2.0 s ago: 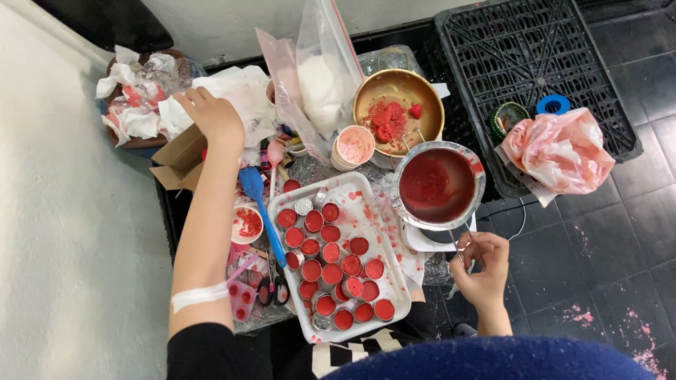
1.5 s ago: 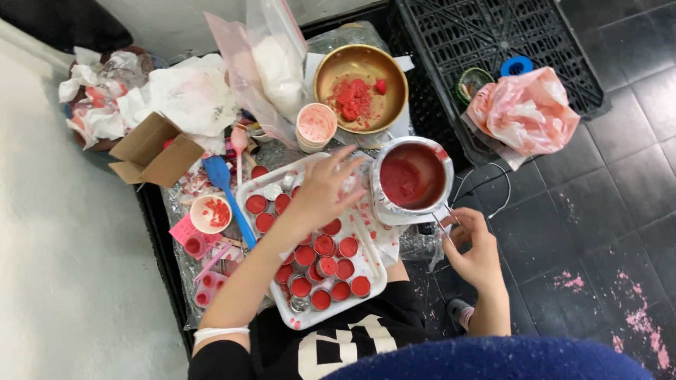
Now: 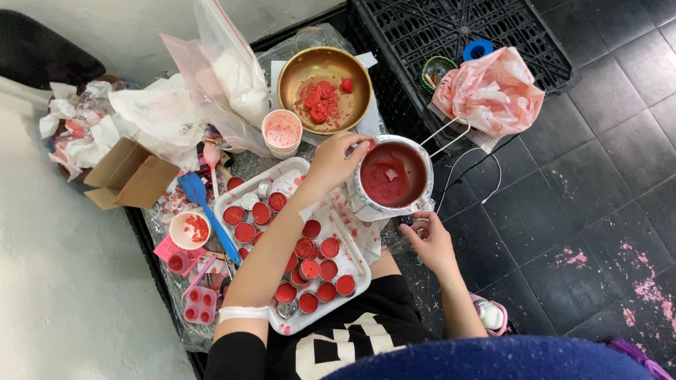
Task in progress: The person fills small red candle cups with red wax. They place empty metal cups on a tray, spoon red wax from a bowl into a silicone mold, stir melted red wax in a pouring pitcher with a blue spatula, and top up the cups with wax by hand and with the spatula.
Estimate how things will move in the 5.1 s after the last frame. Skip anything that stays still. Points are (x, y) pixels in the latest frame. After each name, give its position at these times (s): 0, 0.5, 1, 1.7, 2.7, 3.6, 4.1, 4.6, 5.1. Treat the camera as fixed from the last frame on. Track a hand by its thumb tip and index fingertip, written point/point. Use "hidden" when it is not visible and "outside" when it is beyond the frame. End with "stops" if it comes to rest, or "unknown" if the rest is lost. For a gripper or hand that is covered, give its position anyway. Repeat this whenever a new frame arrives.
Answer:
left hand: (365, 144)/(364, 135) (362, 154)/(362, 154) (361, 166)/(357, 167) (346, 169)/(353, 173) (349, 184)/(349, 187) (351, 188)/(340, 183) (383, 216)/(355, 153) (382, 217)/(355, 155) (354, 216)/(336, 170)
right hand: (403, 228)/(414, 217) (402, 226)/(414, 217) (406, 225)/(408, 222) (433, 199)/(442, 185) (420, 191)/(425, 182) (419, 188)/(449, 161) (387, 189)/(379, 170) (387, 190)/(378, 175) (391, 174)/(394, 169)

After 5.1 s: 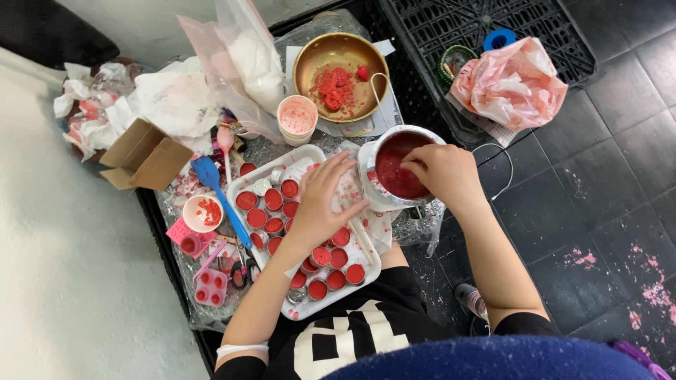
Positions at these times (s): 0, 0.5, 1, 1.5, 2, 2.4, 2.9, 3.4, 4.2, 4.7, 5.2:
left hand: (368, 206)/(352, 159) (311, 217)/(291, 184) (310, 214)/(288, 180) (321, 214)/(305, 181) (329, 213)/(312, 178) (396, 179)/(395, 160) (409, 171)/(407, 165) (386, 168)/(389, 161) (305, 208)/(298, 205) (230, 267)/(223, 259) (238, 256)/(218, 241)
right hand: (406, 166)/(409, 161) (407, 174)/(406, 167) (418, 164)/(413, 160) (420, 157)/(416, 147) (418, 168)/(414, 160) (420, 164)/(418, 155) (422, 162)/(426, 165) (423, 163)/(420, 153) (411, 169)/(413, 155) (393, 177)/(378, 146) (297, 230)/(277, 221)

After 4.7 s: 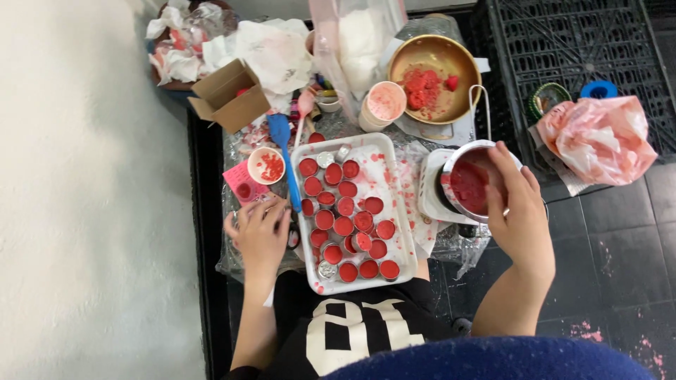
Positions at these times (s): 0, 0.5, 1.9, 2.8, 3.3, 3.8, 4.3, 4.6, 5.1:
metal melting pot with wire handle: (480, 182) (480, 182) (478, 189) (474, 190) (474, 192) (473, 193) (476, 193) stops
blue silicone spatula: (286, 156) (286, 156) (519, 191) (498, 193) (520, 210) (513, 201) (524, 203) (519, 222) (508, 212)
left hand: (286, 211)/(283, 201) (293, 204)/(281, 183) (473, 239)/(481, 153) (467, 232)/(483, 148) (462, 232)/(477, 149) (460, 234)/(480, 150) stops
right hand: (491, 187)/(494, 151) (375, 201)/(364, 184) (549, 175)/(537, 180) (528, 174)/(519, 180) (594, 195)/(569, 206) (588, 186)/(550, 201) (621, 191)/(574, 203) (592, 219)/(556, 229) (567, 196)/(541, 218)

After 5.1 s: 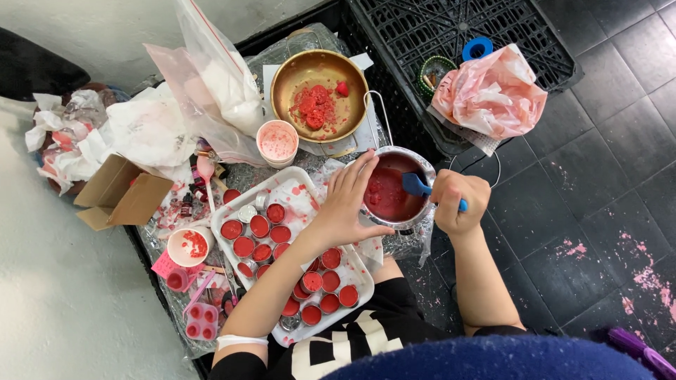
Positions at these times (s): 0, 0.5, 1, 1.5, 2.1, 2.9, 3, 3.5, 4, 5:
blue silicone spatula: (432, 192) (447, 183) (457, 190) (450, 192) (446, 190) (447, 188) (447, 188) (445, 186) (446, 187) (426, 199)
left hand: (393, 234)/(374, 158) (394, 236)/(372, 157) (383, 232)/(358, 157) (353, 217)/(366, 208) (357, 214)/(367, 211) (352, 220)/(368, 213) (354, 219)/(366, 212) (381, 233)/(384, 226) (375, 188)/(378, 181) (407, 237)/(374, 158)
right hand: (449, 178)/(444, 201) (485, 156)/(467, 180) (474, 166)/(462, 179) (463, 167)/(452, 184) (455, 165)/(443, 182) (458, 162)/(446, 180) (457, 162)/(445, 180) (455, 161)/(445, 179) (457, 162)/(445, 180) (418, 198)/(423, 199)

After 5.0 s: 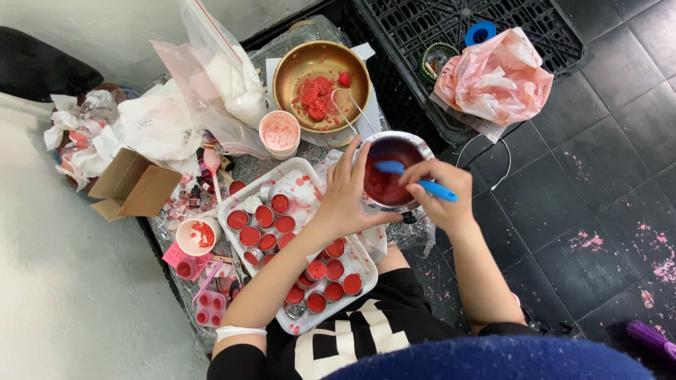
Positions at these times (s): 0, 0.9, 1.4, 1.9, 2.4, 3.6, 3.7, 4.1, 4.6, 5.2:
blue silicone spatula: (415, 180) (422, 169) (444, 158) (422, 173) (426, 164) (429, 159) (421, 165) (411, 169) (426, 165) (419, 164)
right hand: (407, 179)/(413, 180) (423, 146)/(428, 169) (458, 132)/(449, 148) (424, 165)/(414, 183) (457, 139)/(438, 164) (489, 122)/(466, 155) (467, 122)/(449, 155) (439, 140)/(436, 171) (475, 121)/(459, 152) (443, 123)/(437, 156)

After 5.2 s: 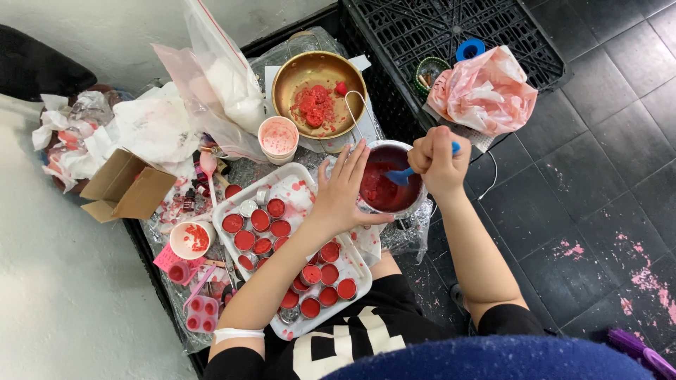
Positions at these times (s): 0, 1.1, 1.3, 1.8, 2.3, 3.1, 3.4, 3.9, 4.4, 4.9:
blue silicone spatula: (419, 167) (414, 169) (416, 170) (415, 166) (423, 163) (417, 165) (401, 168) (425, 157) (420, 168) (414, 167)
right hand: (443, 128)/(437, 160) (451, 125)/(439, 157) (451, 127)/(437, 157) (451, 121)/(435, 145) (455, 116)/(443, 143) (444, 113)/(435, 140) (395, 137)/(403, 159) (451, 114)/(443, 142) (443, 136)/(436, 161) (432, 128)/(430, 156)

